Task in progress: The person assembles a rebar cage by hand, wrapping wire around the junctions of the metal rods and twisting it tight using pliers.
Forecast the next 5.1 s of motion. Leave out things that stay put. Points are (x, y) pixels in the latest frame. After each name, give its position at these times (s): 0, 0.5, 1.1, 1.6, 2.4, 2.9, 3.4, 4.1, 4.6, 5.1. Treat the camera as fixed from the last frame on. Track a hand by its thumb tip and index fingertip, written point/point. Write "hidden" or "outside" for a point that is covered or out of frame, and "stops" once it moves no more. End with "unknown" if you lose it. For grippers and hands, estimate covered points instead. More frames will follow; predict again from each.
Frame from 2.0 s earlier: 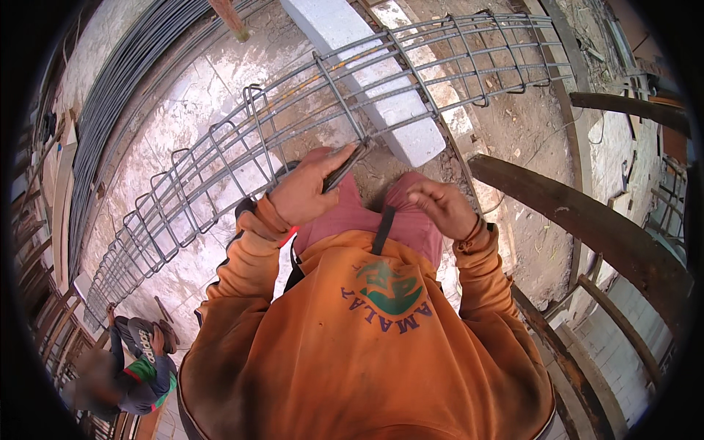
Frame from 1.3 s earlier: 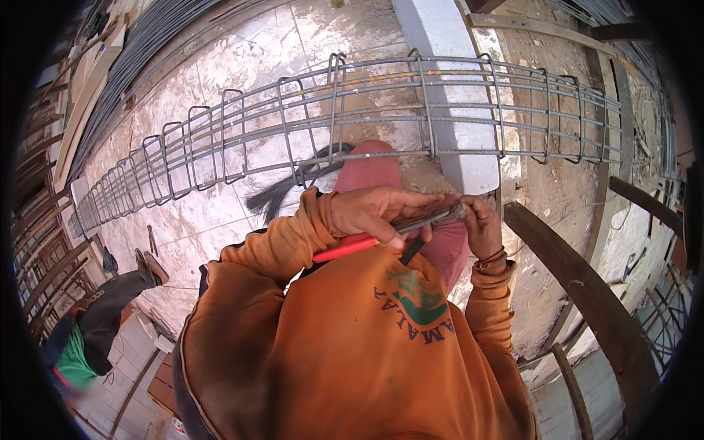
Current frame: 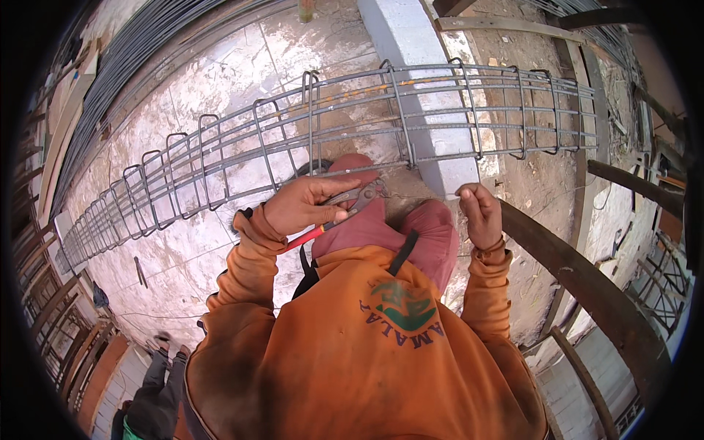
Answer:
red-handled pliers: (343, 210) (336, 179) (350, 166) (333, 133) (386, 86) (414, 111) (461, 140) (414, 113) (421, 129) (421, 129)
thin piece of tie wire: (420, 197) (406, 181) (416, 168) (368, 163) (496, 107) (490, 120) (522, 132) (546, 148) (511, 152) (476, 168)
left hand: (347, 214)/(360, 175) (339, 177)/(350, 156) (343, 166)/(352, 161) (325, 109)/(332, 85) (372, 73)/(385, 66) (399, 88)/(409, 87) (441, 129)/(445, 124) (394, 97)/(396, 102) (497, 128)/(467, 100) (472, 126)/(440, 108)
right hand: (450, 202)/(444, 206) (433, 201)/(427, 198) (440, 188)/(434, 188) (401, 180)/(400, 178) (521, 141)/(518, 133) (530, 153)/(525, 152) (564, 154)/(553, 145) (584, 167)/(572, 156) (525, 166)/(511, 161) (484, 192)/(471, 190)

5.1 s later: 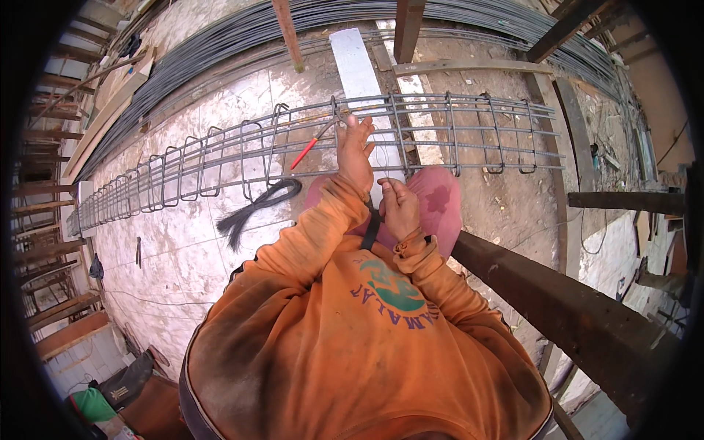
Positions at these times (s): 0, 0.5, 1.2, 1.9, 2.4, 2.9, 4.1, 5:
thin piece of tie wire: (376, 163) (373, 159) (422, 126) (429, 93) (449, 115) (421, 128) (397, 100) (279, 83)
left hand: (352, 119)/(352, 120) (374, 121)/(381, 119) (408, 139)/(412, 154) (393, 107)/(413, 100) (400, 128)/(412, 120) (412, 140)/(412, 148) (373, 86)/(389, 85) (267, 82)/(284, 92)
right hand: (386, 184)/(378, 186) (379, 187)/(369, 186) (436, 118)/(433, 110) (442, 103)/(452, 90) (520, 102)/(502, 87) (469, 123)/(439, 105) (412, 109)/(398, 109) (379, 182)/(382, 174)

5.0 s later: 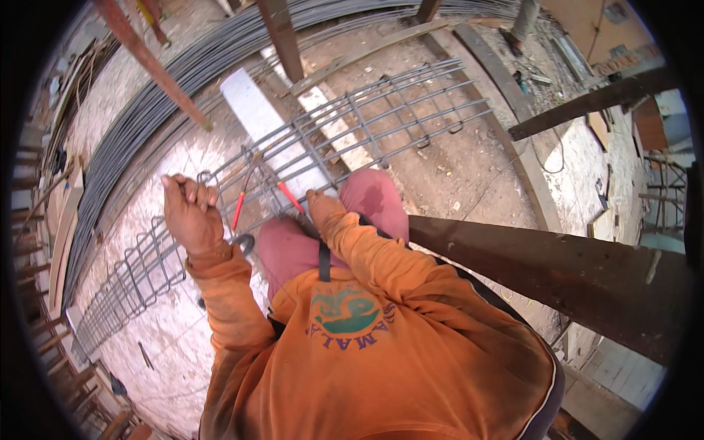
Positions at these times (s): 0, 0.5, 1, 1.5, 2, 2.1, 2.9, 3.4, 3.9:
thin piece of tie wire: (176, 172) (237, 103) hidden hidden hidden hidden (246, 124) (275, 103) (263, 150)
left hand: (165, 176)/(184, 177) (234, 123)/(255, 109) (208, 95)/(235, 96) (233, 94)/(247, 103) (261, 126)/(280, 120) (260, 135)/(278, 128) (236, 126)/(247, 119) (257, 94)/(265, 90) (247, 134)/(253, 134)
right hand: (318, 206)/(317, 197) (279, 159)/(269, 136) (252, 138)/(239, 117) (259, 129)/(239, 121) (286, 135)/(277, 138) (287, 151)/(275, 153) (300, 183)/(297, 166) (298, 110)/(296, 112) (271, 159)/(273, 154)

